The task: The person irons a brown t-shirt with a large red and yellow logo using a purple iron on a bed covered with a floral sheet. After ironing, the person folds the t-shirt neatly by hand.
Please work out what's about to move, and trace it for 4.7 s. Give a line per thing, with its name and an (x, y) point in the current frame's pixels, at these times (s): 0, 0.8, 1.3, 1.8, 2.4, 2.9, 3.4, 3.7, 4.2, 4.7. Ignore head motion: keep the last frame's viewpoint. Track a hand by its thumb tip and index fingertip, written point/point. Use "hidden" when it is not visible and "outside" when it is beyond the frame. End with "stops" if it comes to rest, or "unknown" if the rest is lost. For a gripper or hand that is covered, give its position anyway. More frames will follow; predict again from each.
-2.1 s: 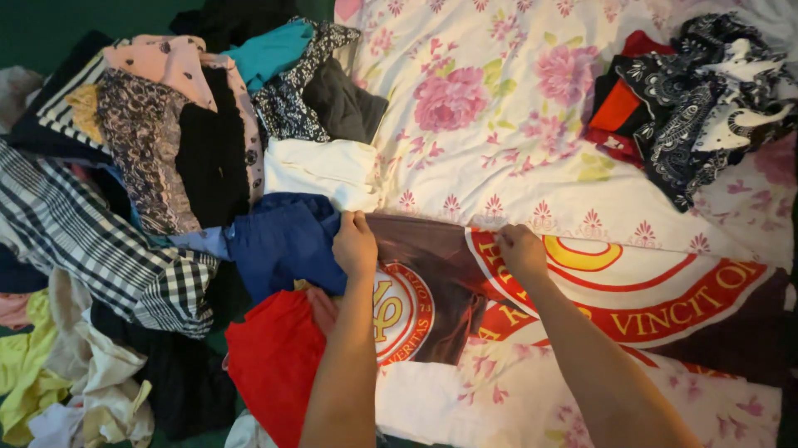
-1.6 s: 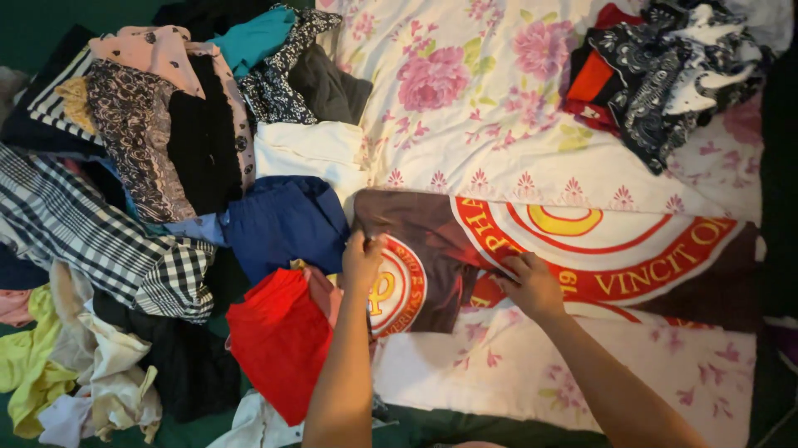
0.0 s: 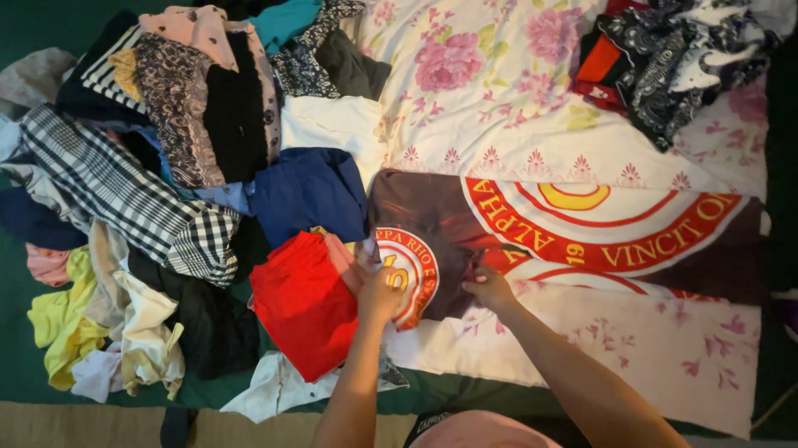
brown t-shirt with red and yellow logo: (555, 239) (554, 231) (545, 237) (554, 244) (582, 245) (572, 244) (579, 244) (570, 236) (569, 240) (558, 234)
left hand: (403, 286)/(399, 271) (546, 297)/(547, 280) (577, 271)/(555, 267) (615, 270)/(602, 274) (653, 270)/(629, 268) (646, 275)/(634, 275) (527, 270)/(527, 267) (463, 223)/(458, 221) (491, 195)/(490, 190) (518, 195)/(516, 188)
right hand: (463, 287)/(471, 277) (661, 290)/(663, 284) (733, 239)/(744, 238) (717, 233)/(725, 232) (772, 201)/(769, 194) (746, 235)/(769, 202) (740, 233)/(776, 202) (647, 215)/(649, 204) (673, 199)/(664, 191) (646, 190)/(650, 187)

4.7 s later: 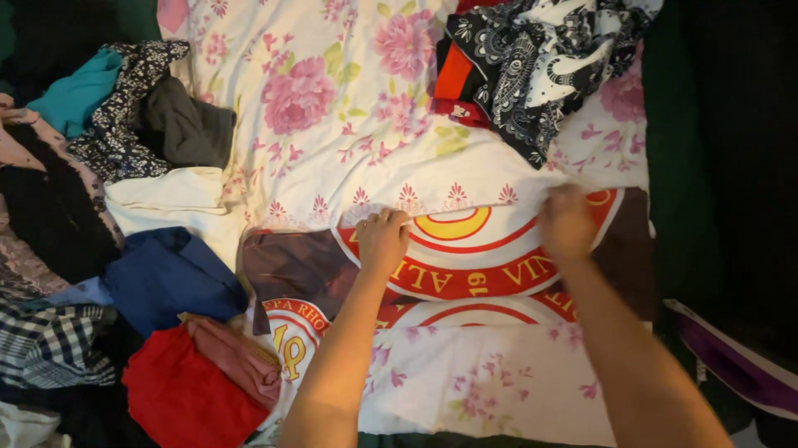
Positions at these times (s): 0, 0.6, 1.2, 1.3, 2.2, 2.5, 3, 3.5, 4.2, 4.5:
brown t-shirt with red and yellow logo: (456, 268) (460, 258) (447, 259) (448, 255) (442, 271) (443, 273) (451, 285) (449, 280) (454, 261) (451, 263)
left hand: (408, 229)/(405, 221) (264, 224)/(258, 234) (267, 213)/(262, 224) (276, 207)/(256, 218) (296, 325)/(265, 312) (278, 333)/(273, 320) (301, 363)/(296, 340) (276, 274)/(271, 268) (286, 282)/(281, 286) (281, 242)/(265, 242)
right hand: (547, 205)/(551, 201) (413, 224)/(411, 207) (390, 227)/(386, 202) (389, 237)/(387, 212) (363, 330)/(387, 328) (372, 333)/(378, 326) (387, 354)/(406, 329) (380, 272)/(390, 256) (383, 286)/(397, 275) (366, 266)/(377, 252)

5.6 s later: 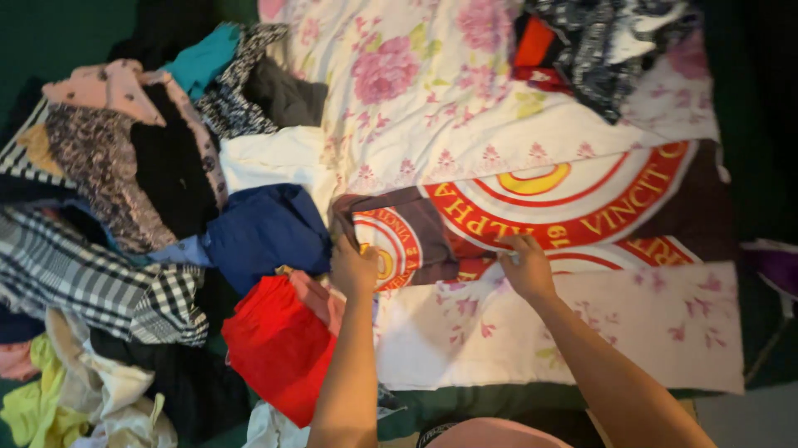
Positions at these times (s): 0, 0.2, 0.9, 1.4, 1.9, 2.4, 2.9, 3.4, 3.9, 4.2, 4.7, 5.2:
brown t-shirt with red and yellow logo: (536, 224) (532, 216) (526, 217) (520, 221) (540, 233) (537, 229) (536, 231) (558, 233) (505, 236) (481, 236) stops
left hand: (373, 251)/(348, 239) (421, 259)/(391, 227) (631, 288)/(625, 266) (630, 301)/(623, 284) (575, 255)/(575, 268) (583, 263)/(581, 273) (694, 243)/(685, 223) (703, 236)/(675, 221) (579, 219)/(541, 223) (544, 250)/(521, 235) (559, 232)/(534, 236) (564, 208)/(552, 196)
right hand: (500, 257)/(501, 240) (558, 262)/(559, 253) (702, 213)/(697, 220) (715, 234)/(717, 241) (719, 187)/(732, 185) (720, 159)/(744, 154) (693, 250)/(696, 259) (721, 228)/(730, 224) (554, 294)/(547, 250) (581, 265)/(571, 235) (589, 291)/(590, 245) (613, 278)/(587, 245)

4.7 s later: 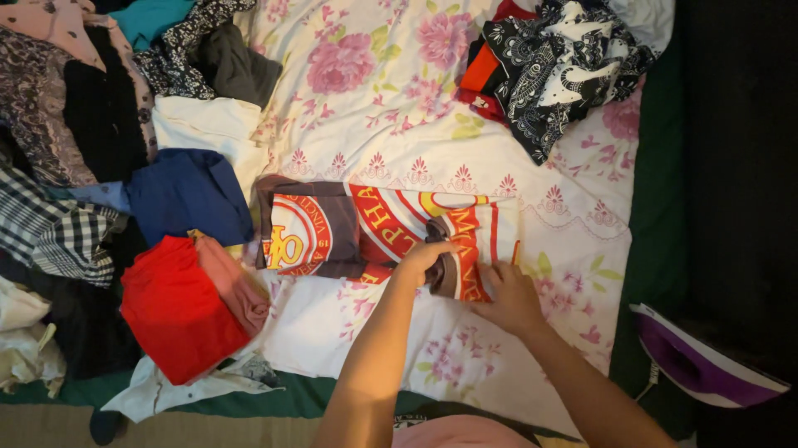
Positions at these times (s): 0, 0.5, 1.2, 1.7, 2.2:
left hand: (458, 248)/(443, 248) (466, 227)/(462, 213) (450, 221)/(436, 217) (449, 213)/(440, 213) (451, 258)/(439, 258)
right hand: (467, 308)/(481, 266) (493, 302)/(481, 267) (509, 220)/(506, 204) (518, 212)/(528, 204) (475, 284)/(494, 252)

